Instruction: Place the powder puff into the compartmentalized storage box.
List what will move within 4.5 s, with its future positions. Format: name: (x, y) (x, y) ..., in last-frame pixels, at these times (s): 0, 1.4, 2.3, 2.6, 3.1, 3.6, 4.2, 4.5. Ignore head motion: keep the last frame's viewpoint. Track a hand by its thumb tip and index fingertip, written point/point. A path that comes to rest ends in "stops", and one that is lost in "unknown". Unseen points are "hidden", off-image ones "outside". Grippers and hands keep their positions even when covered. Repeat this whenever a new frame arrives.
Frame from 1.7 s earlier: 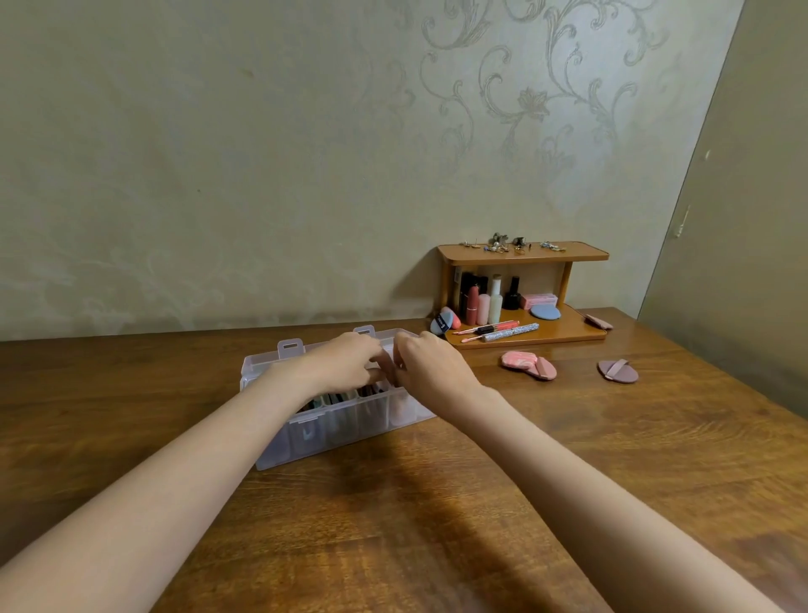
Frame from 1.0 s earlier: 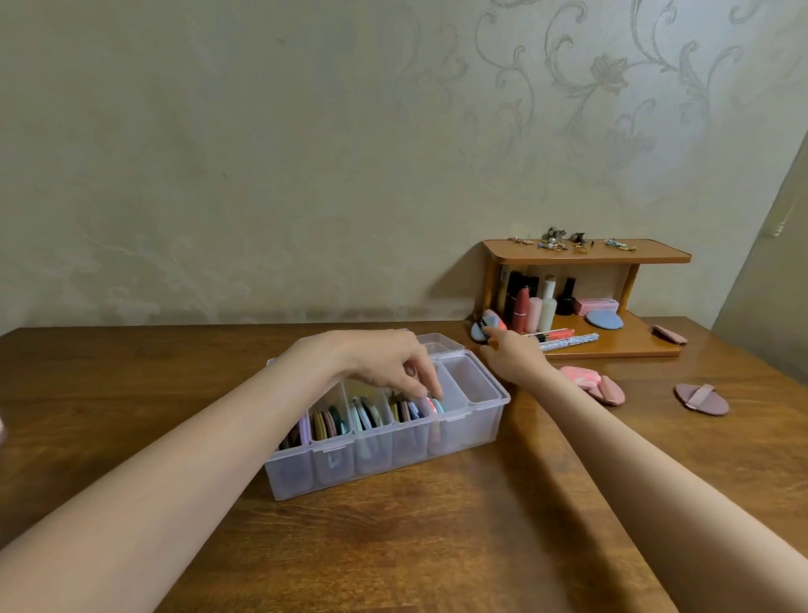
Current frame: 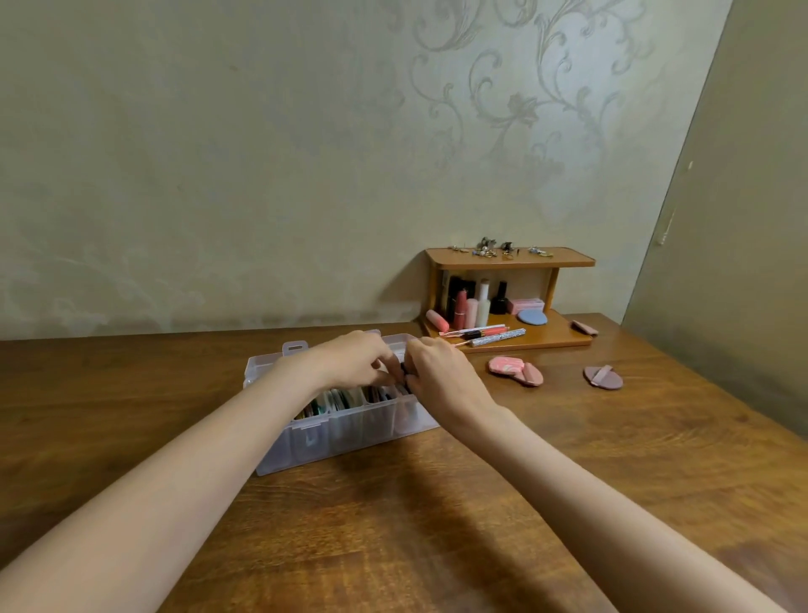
bright pink powder puff: (505, 365) (430, 361) (444, 407) (447, 401) (462, 403) stops
dusty pink teardrop powder puff: (530, 374) (530, 374) (511, 375) (513, 382) (464, 359) (467, 371) hidden hidden
round mauve powder puff: (603, 377) (603, 377) (603, 377) (603, 377) (603, 377) (603, 377) (602, 375) (571, 363)
left hand: (394, 384)/(403, 388) (434, 386)/(437, 369) (447, 388)/(452, 385) (451, 385)/(455, 382) (456, 382)/(463, 375) (460, 390)/(470, 375) (459, 386)/(472, 384) (462, 380)/(477, 382)
right hand: (404, 367)/(405, 358) (432, 346)/(432, 337) (510, 362)/(507, 370) (505, 384)/(503, 375) (463, 338)/(471, 318) (465, 379)/(456, 391) (569, 382)/(592, 383) (564, 352)/(559, 359)

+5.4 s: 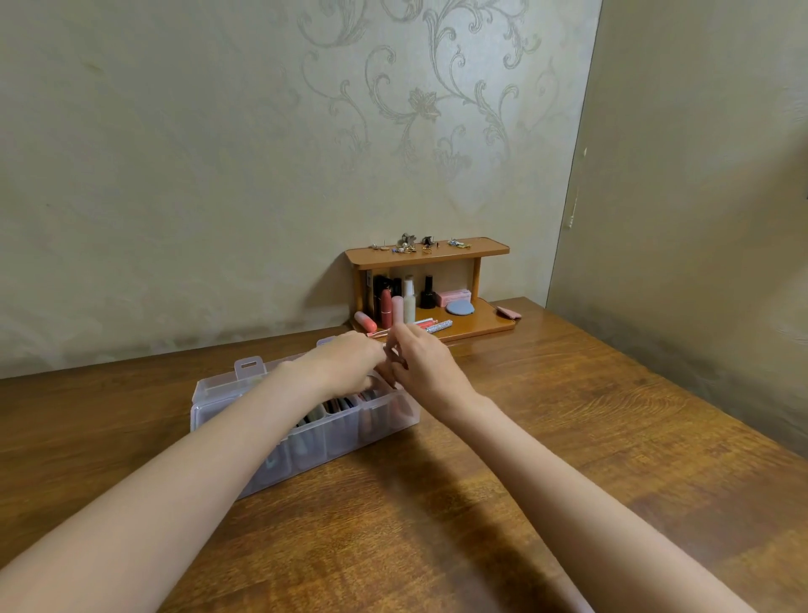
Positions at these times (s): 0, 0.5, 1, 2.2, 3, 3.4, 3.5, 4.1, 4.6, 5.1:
round mauve powder puff: (390, 360) (415, 380) (415, 380) (415, 380) (415, 380) (415, 380) (415, 380) hidden hidden hidden
round light blue powder puff: (460, 307) (460, 307) (460, 301) hidden (428, 374) (428, 374) (428, 374) hidden hidden hidden
small oblong pink powder puff: (508, 312) (508, 312) (508, 312) (508, 312) (506, 310) (468, 291) (436, 289) (400, 362) hidden hidden
left hand: (381, 375)/(389, 376) (393, 350)/(398, 348) (409, 357)/(419, 351) (395, 374)/(403, 377) (426, 375)/(422, 368) (424, 376)/(422, 370) (422, 374)/(424, 368) (389, 384)/(395, 387) (388, 380)/(384, 387) (358, 374)/(376, 360)
right hand: (386, 352)/(383, 326) (447, 310)/(440, 317) (449, 303)/(459, 307) (400, 363)/(400, 362) (491, 316)/(492, 314) (466, 285)/(468, 283) (432, 285)/(433, 279) (392, 374)/(389, 348) (387, 379)/(386, 377) (390, 383)/(377, 366)

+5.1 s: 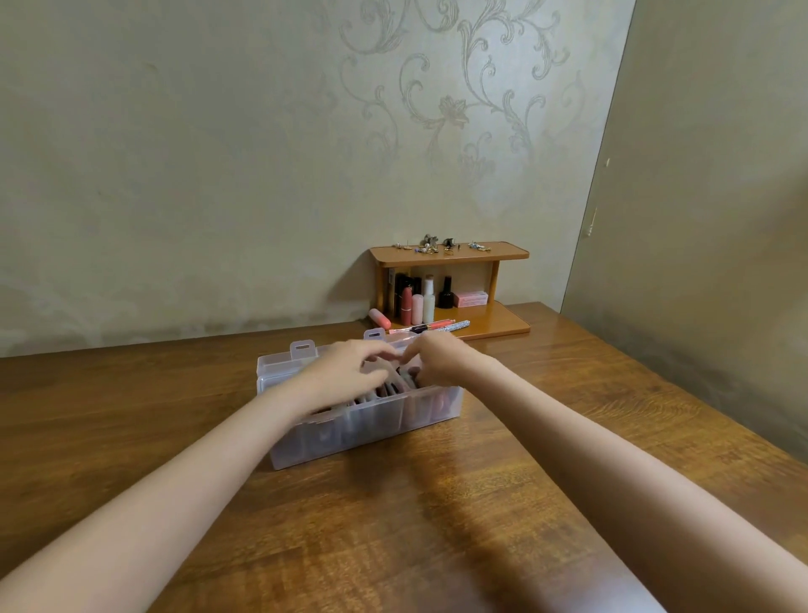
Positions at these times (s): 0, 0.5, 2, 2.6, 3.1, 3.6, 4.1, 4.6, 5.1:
clear compartment storage box: (361, 407) (360, 404) (292, 347) (310, 313) (310, 321) stops
stacked clear tubs of makeup sponges: hidden hidden hidden hidden outside outside outside (286, 250) (324, 254)
left hand: (384, 364)/(401, 353) (273, 373)/(261, 355) (253, 350)/(255, 323) (270, 318)/(280, 286) outside outside outside (251, 268)/(224, 231) (301, 265)/(271, 254)
right hand: (411, 375)/(399, 359) (420, 344)/(427, 342) (342, 338)/(330, 317) (353, 312)/(344, 294) (13, 405)/(33, 349) outside outside (302, 245)/(323, 231) (356, 280)/(370, 277)

